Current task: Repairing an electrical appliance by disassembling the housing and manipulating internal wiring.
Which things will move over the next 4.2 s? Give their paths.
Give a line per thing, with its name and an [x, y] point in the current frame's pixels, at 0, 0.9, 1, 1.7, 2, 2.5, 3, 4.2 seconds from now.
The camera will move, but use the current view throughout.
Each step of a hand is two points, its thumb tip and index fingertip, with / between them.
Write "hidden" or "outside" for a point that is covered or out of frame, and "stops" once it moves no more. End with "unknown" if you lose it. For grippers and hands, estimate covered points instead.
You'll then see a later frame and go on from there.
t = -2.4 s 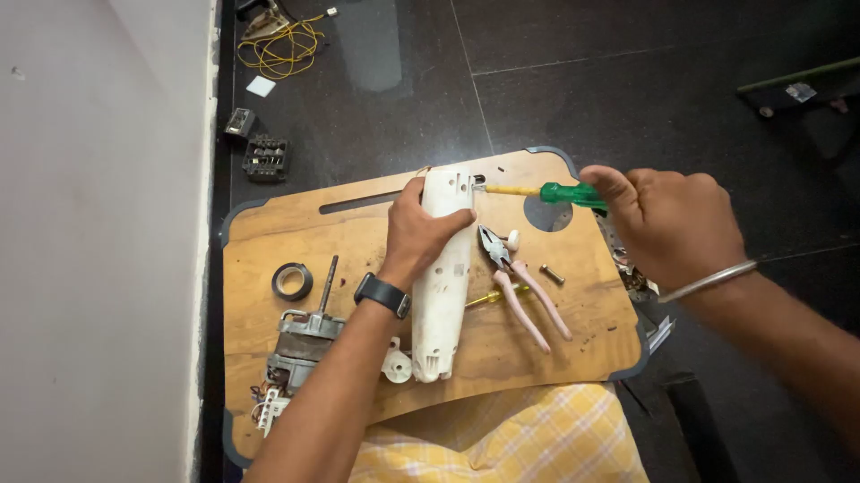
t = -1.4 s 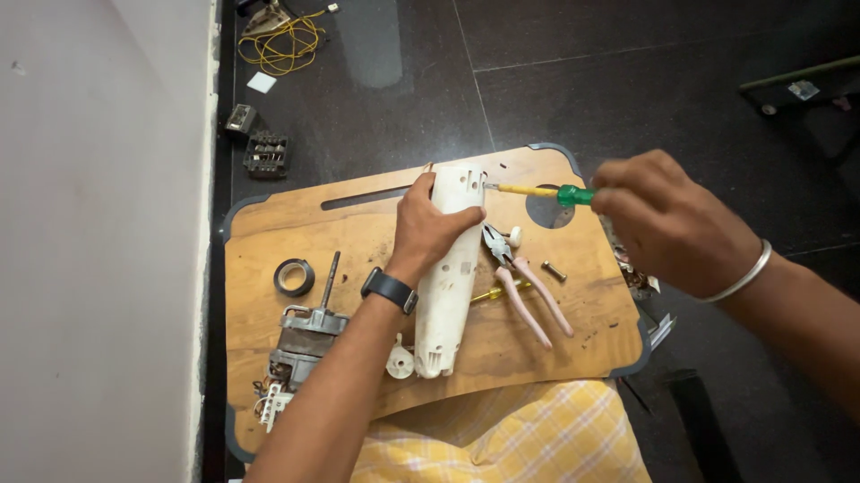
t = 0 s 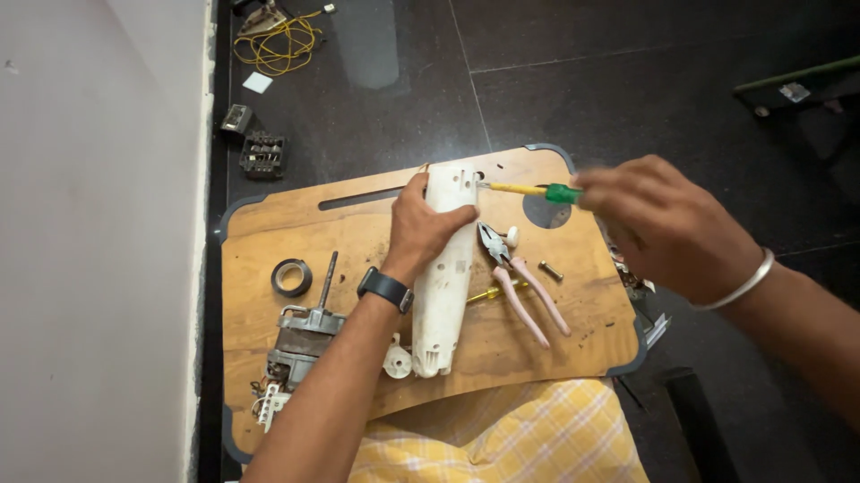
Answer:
green and yellow screwdriver: [562, 193] [699, 252] [612, 272] [502, 285] [527, 294] [589, 330] [566, 291] [598, 353]
white plastic housing cover: [445, 270] [451, 272] [448, 272] [461, 268] [502, 269] [580, 285] [543, 272] [483, 252]
white housing half with switch and wiring: [429, 274] [430, 271] [427, 273] [428, 274] [422, 268] [417, 265] [423, 268] [411, 262]
left hand: [474, 210]/[448, 186] [438, 175]/[471, 183] [434, 178]/[453, 174] [425, 176]/[430, 173] [418, 172]/[418, 173] [394, 170]/[414, 175] [426, 195]/[392, 178] [503, 299]/[492, 298]
right hand: [585, 219]/[581, 204] [772, 191]/[722, 216] [617, 189]/[601, 224] [447, 266]/[461, 253] [492, 269]/[506, 267] [581, 294]/[583, 277] [564, 267]/[542, 237] [570, 340]/[586, 324]

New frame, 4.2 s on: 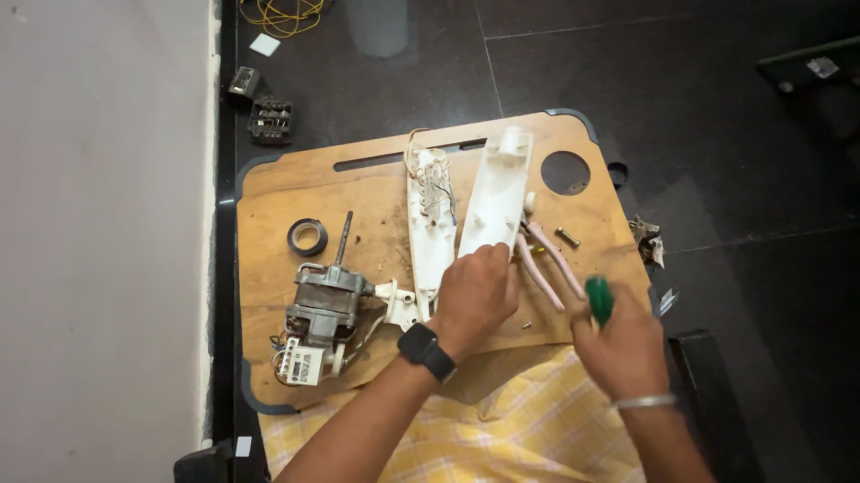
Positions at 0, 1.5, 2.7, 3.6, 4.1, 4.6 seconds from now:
green and yellow screwdriver: [605, 322] [598, 246] [579, 348] [613, 267] [590, 236] [592, 269]
white plastic housing cover: [492, 221] [460, 236] [463, 233] [464, 228] [471, 204] [506, 224]
left hand: [511, 269]/[500, 267] [465, 247]/[465, 255] [451, 251]/[459, 258] [441, 250]/[452, 251] [430, 248]/[451, 240] [445, 271]/[470, 271]
right hand: [576, 310]/[593, 294] [567, 235]/[576, 234] [538, 340]/[528, 321] [592, 243]/[604, 244] [575, 228]/[577, 225] [546, 241]/[544, 216]

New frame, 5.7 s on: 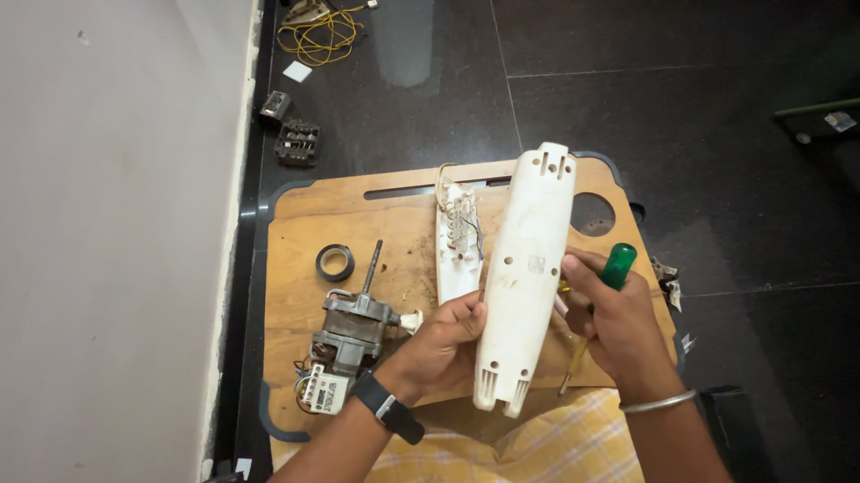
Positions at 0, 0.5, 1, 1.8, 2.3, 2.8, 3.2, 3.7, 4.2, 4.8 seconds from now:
green and yellow screwdriver: [599, 306] [602, 305] [604, 307] [647, 271] [612, 281] [572, 289] [565, 266] [567, 229] [583, 212] [651, 167]
white plastic housing cover: [525, 275] [529, 273] [533, 271] [592, 268] [562, 273] [529, 299] [523, 307] stops
white housing half with switch and wiring: [460, 266] [460, 266] [460, 266] [460, 266] [460, 266] [457, 263] [464, 255] [477, 246] [473, 247] [464, 256]
left hand: [483, 307]/[520, 295] [489, 309]/[520, 304] [490, 313]/[520, 306] [522, 324]/[506, 290] [454, 294]/[431, 282] [447, 268]/[428, 277] [449, 286]/[438, 265] [449, 290]/[460, 255] [480, 264]/[478, 251] [483, 276]/[474, 257]
right hand: [569, 263]/[554, 255] [572, 263]/[558, 251] [575, 265]/[559, 251] [601, 247]/[605, 242] [579, 261]/[583, 265] [541, 282]/[559, 257] [521, 245]/[525, 244] [514, 213]/[514, 194] [532, 209]/[531, 198] [686, 148]/[662, 175]

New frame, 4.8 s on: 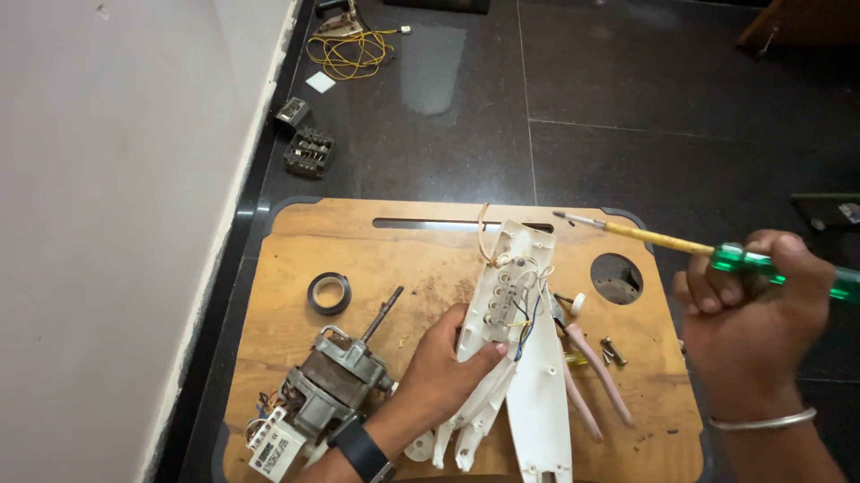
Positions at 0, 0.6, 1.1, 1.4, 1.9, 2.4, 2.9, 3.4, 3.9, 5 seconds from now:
green and yellow screwdriver: [732, 258] [693, 276] [683, 273] [634, 271] [635, 275] [631, 284] [643, 283] [640, 296] [640, 290] [645, 284]
white housing half with switch and wiring: [497, 339] [496, 337] [497, 334] [485, 344] [484, 357] stops
left hand: [503, 348]/[493, 321] [500, 349]/[488, 320] [499, 346]/[487, 315] [488, 340]/[472, 316] [469, 360]/[465, 329] [471, 356]/[468, 322] [474, 356]/[469, 317] [475, 358]/[467, 324] stops
right hand: [784, 243]/[745, 269] [720, 248]/[720, 277] [704, 248]/[711, 270] [658, 261]/[647, 271] [673, 255]/[673, 284] [649, 305]/[648, 297] [668, 262]/[671, 277] [670, 320]/[642, 295] [650, 302]/[656, 292] [649, 302]/[637, 269]

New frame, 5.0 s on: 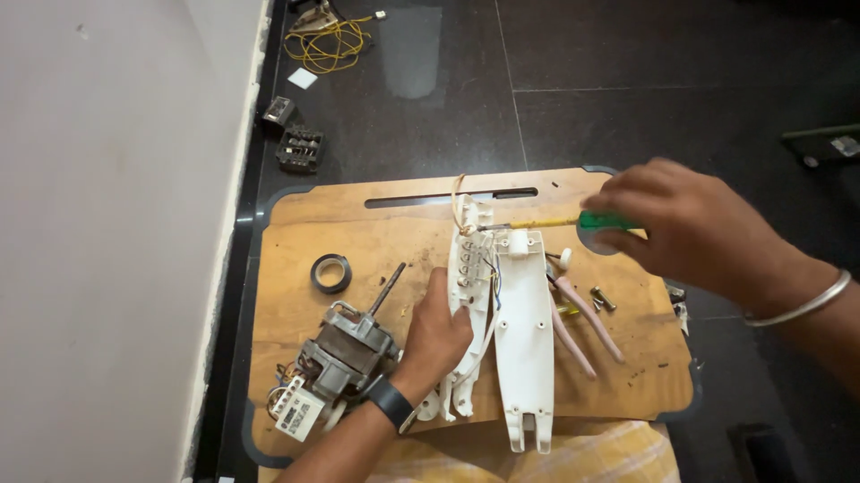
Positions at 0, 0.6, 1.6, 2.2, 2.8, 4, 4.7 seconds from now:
green and yellow screwdriver: [598, 220] [599, 221] [603, 227] [636, 205] [523, 201] [543, 272] [609, 284]
left hand: [461, 308]/[457, 281] [464, 307]/[460, 279] [467, 306]/[464, 275] [470, 303]/[465, 274] [469, 302]/[466, 274] [467, 300]/[460, 267] [468, 298]/[475, 280]
right hand: [602, 236]/[590, 208] [616, 225]/[591, 218] [596, 232]/[607, 218] [649, 208]/[649, 188] [495, 224]/[509, 234] [537, 295]/[548, 290] [617, 299]/[624, 282]

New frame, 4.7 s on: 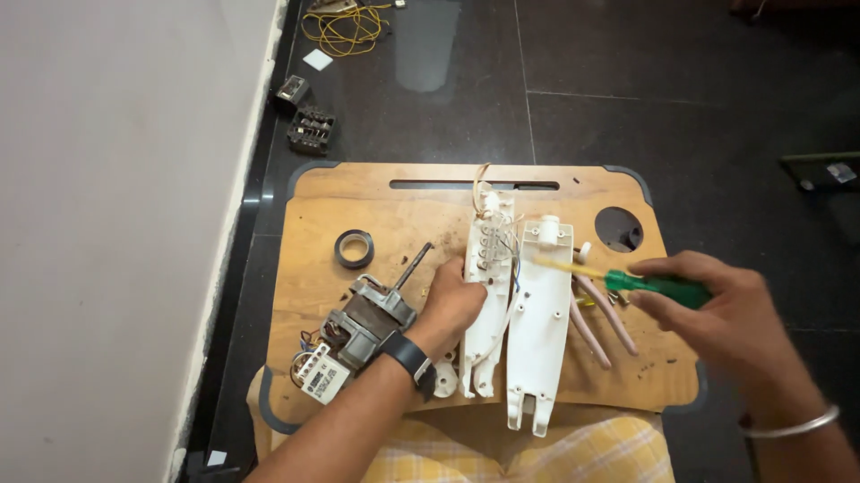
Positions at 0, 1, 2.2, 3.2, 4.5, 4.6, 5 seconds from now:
green and yellow screwdriver: [622, 280] [602, 276] [600, 268] [597, 283] [596, 270] stops
right hand: [630, 295]/[636, 280] [624, 271]/[626, 272] [635, 237]/[636, 258] [617, 292]/[622, 276] [616, 276]/[630, 248] [636, 254]/[635, 244] [633, 253]/[641, 247]

